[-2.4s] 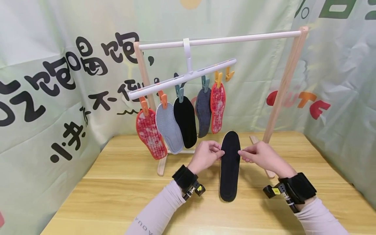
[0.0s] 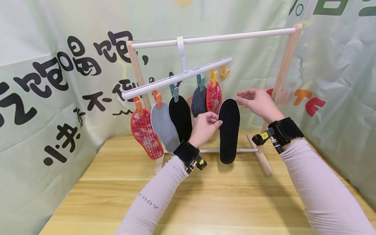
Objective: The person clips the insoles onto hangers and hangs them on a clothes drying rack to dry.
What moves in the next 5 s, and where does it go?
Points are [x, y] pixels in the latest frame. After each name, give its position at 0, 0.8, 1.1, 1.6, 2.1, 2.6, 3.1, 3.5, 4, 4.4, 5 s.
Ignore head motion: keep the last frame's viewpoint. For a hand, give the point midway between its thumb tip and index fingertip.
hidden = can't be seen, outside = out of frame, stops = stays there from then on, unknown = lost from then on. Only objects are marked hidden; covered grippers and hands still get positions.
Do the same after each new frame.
black insole: [229, 131] [227, 127] [227, 126] [227, 126] [229, 126] [229, 126] [230, 126] [230, 125] [231, 124] stops
left hand: [224, 122] [222, 118] [222, 117] [223, 117] [224, 117] [224, 116] [225, 116] [225, 116] [226, 115] stops
right hand: [239, 96] [233, 73] [230, 71] [228, 74] [236, 71] [236, 72] [235, 75] [235, 76] [234, 76] stops

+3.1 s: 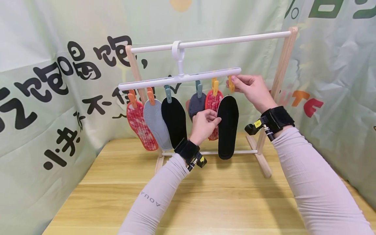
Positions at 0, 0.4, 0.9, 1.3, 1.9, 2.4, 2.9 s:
black insole: [228, 127] [228, 127] [229, 126] [230, 125] [231, 124] [230, 123] [230, 119]
right hand: [232, 77] [233, 78] [231, 79] [231, 79] [231, 81] [232, 81] [236, 85]

